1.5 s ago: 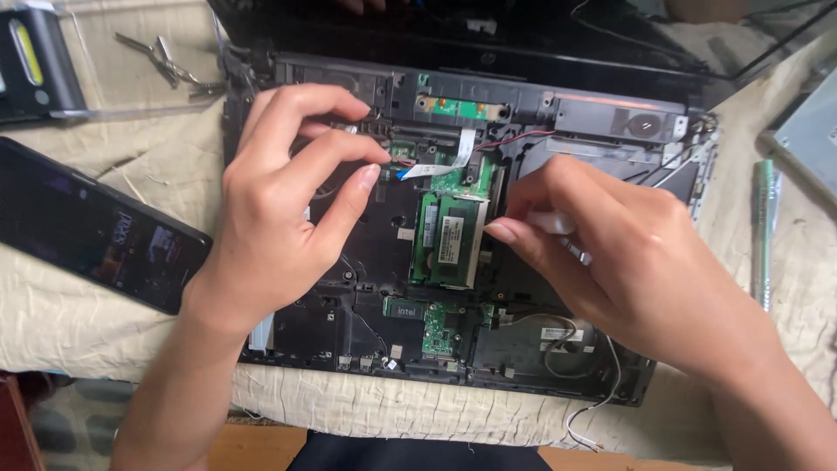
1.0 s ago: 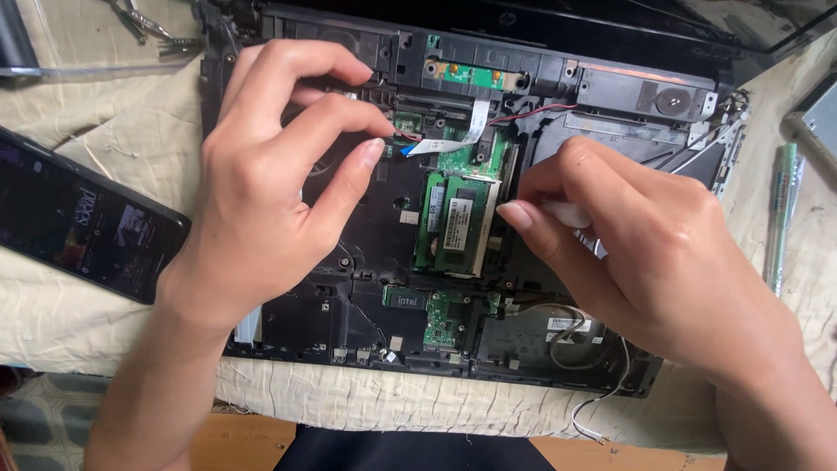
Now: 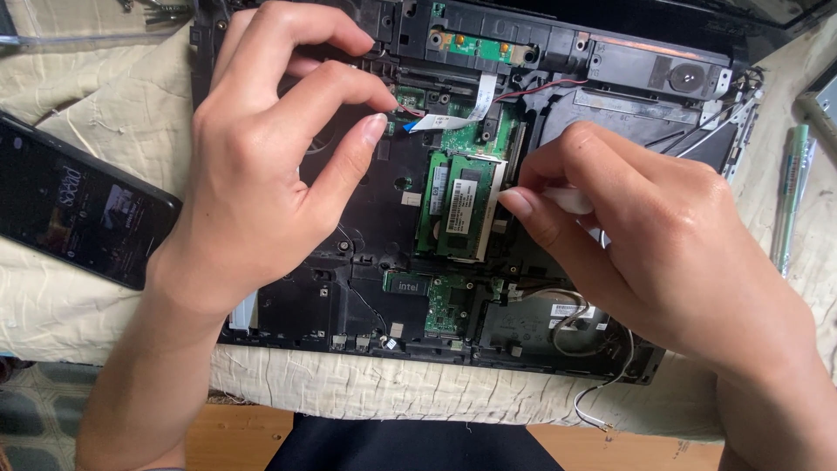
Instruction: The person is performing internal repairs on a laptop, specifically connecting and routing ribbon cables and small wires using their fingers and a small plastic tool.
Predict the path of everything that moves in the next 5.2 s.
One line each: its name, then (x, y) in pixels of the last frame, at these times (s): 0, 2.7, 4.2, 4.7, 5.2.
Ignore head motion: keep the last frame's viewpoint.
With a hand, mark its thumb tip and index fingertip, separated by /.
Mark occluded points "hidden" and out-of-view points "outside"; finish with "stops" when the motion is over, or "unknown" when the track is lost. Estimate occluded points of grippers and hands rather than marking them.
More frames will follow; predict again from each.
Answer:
white precision screwdriver: (568, 200) hidden (507, 207) (546, 167) (493, 167)
tiny metal screw: hidden hidden (415, 197) (397, 208) hidden
left hand: (376, 104)/(381, 104) outside (410, 236)/(418, 185) (395, 229)/(401, 202) (425, 217)/(420, 226)
right hand: (521, 196)/(544, 198) outside (421, 204)/(440, 210) (479, 142)/(448, 170) (474, 132)/(469, 175)

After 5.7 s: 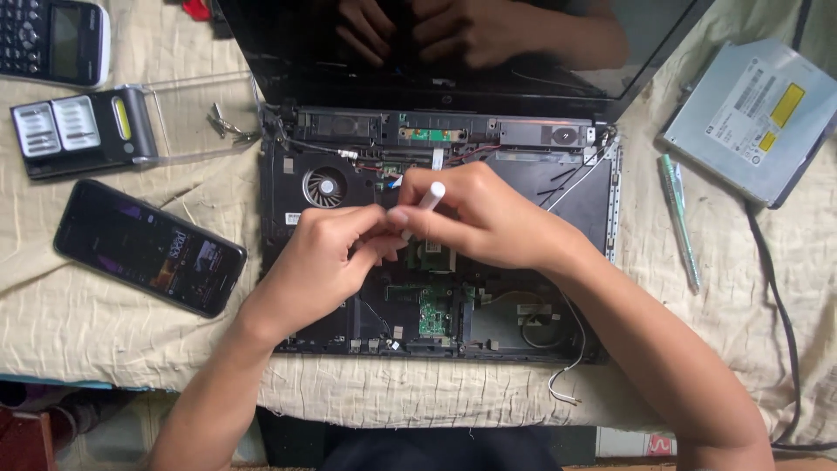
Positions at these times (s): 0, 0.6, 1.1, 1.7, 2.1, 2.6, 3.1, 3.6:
white precision screwdriver: (424, 208) (412, 239) (509, 192) (500, 265) (495, 277) (498, 284) (531, 214) (513, 222)
left hand: (399, 244)/(393, 246) (373, 229)/(370, 222) (361, 198)/(380, 185) (479, 187)/(479, 142) (503, 199)/(513, 191) (478, 225)/(503, 208) (450, 198)/(454, 195) (447, 202)/(464, 196)
right hand: (395, 216)/(412, 233) (389, 249)/(399, 233) (485, 199)/(505, 194) (499, 223)/(481, 230) (499, 220)/(483, 254) (490, 231)/(488, 269) (528, 220)/(527, 208) (500, 218)/(498, 208)

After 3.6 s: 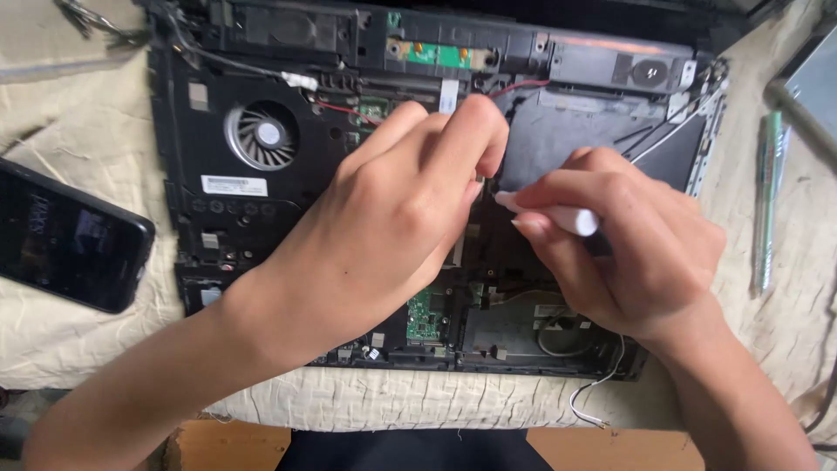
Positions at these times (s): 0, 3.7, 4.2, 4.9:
white precision screwdriver: (549, 213) (557, 228) (560, 228) (528, 267)
left hand: (450, 174)/(482, 174) (456, 169)/(465, 179) unknown
right hand: (531, 207)/(526, 187) (509, 239)/(545, 191) (511, 238)/(545, 189) (489, 249)/(511, 226)

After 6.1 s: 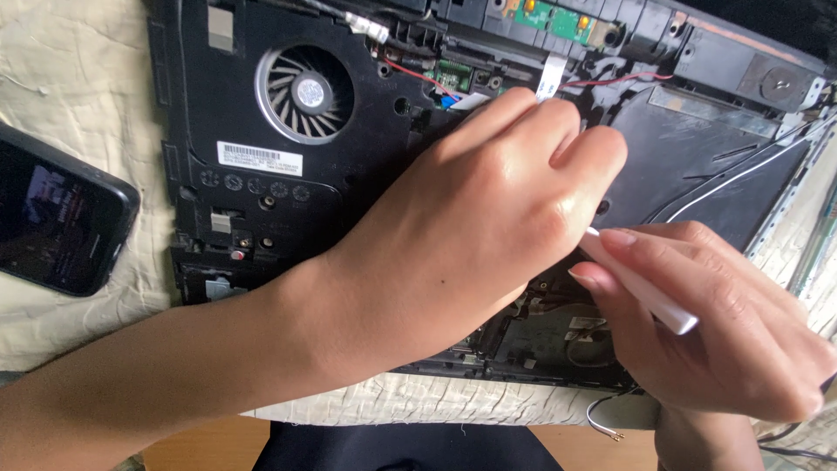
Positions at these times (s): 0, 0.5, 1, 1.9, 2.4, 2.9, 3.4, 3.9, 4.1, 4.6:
white precision screwdriver: (637, 281) (629, 292) (666, 268) (657, 248) (669, 252) (675, 247) (664, 233) (673, 236) (660, 232) (681, 243)
left hand: (534, 166)/(552, 215) (537, 164)/(550, 213) (552, 166)/(563, 217) (562, 153)/(574, 197) (561, 183)/(569, 222) (581, 177)/(591, 216) (574, 173)/(584, 206) (581, 171)/(594, 205) (578, 160)/(589, 192) (586, 155)/(600, 183)
right hand: (582, 256)/(624, 227) (589, 254)/(611, 240) (606, 244)/(646, 216) (603, 225)/(648, 200) (618, 226)/(662, 199) (618, 220)/(660, 196) (638, 208)/(673, 190) (636, 209)/(669, 193) (634, 207)/(666, 192) (631, 217)/(659, 208)

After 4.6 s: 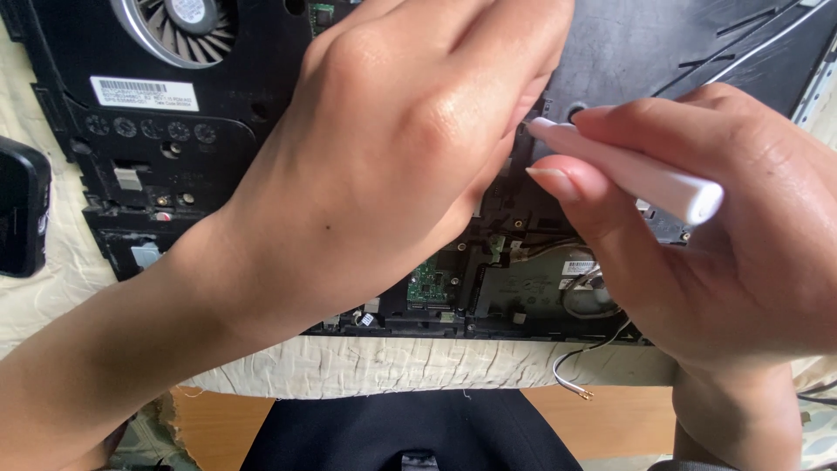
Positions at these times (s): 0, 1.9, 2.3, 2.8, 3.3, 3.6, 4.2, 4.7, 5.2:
white precision screwdriver: (623, 167) hidden hidden hidden hidden (657, 168) (589, 145) (596, 142) (601, 144)
left hand: (486, 70)/(496, 99) (492, 130)/(456, 163) (523, 117)/(505, 145) (519, 111)/(506, 119) (448, 59)/(532, 55) (487, 91)/(500, 97) (489, 74)/(483, 117) (527, 85)/(483, 131) (546, 82)/(490, 138)
right hand: (558, 142)/(596, 128) outside outside unknown

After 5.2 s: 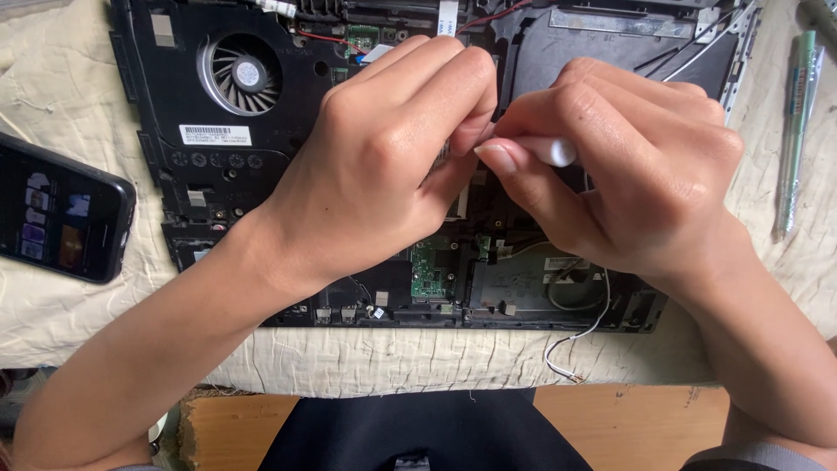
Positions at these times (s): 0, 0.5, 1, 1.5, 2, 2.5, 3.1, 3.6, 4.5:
white precision screwdriver: (536, 148) (536, 139) (537, 146) (529, 144) (527, 165) (529, 197) (532, 211) (521, 224) (496, 187)
left hand: (491, 108)/(453, 146) (494, 104)/(454, 149) (493, 107)/(456, 144) (497, 108)/(456, 141) (457, 95)/(456, 123) (428, 92)/(461, 115) (441, 64)/(458, 111) (436, 71)/(433, 128) (462, 83)/(445, 127)
right hand: (495, 126)/(518, 135) (495, 120)/(518, 128) (494, 125)/(521, 130) (488, 128)/(513, 136) (490, 154)/(512, 134) (491, 191)/(513, 146) (484, 169)/(503, 155) (475, 196)/(480, 169) (494, 230)/(496, 181)

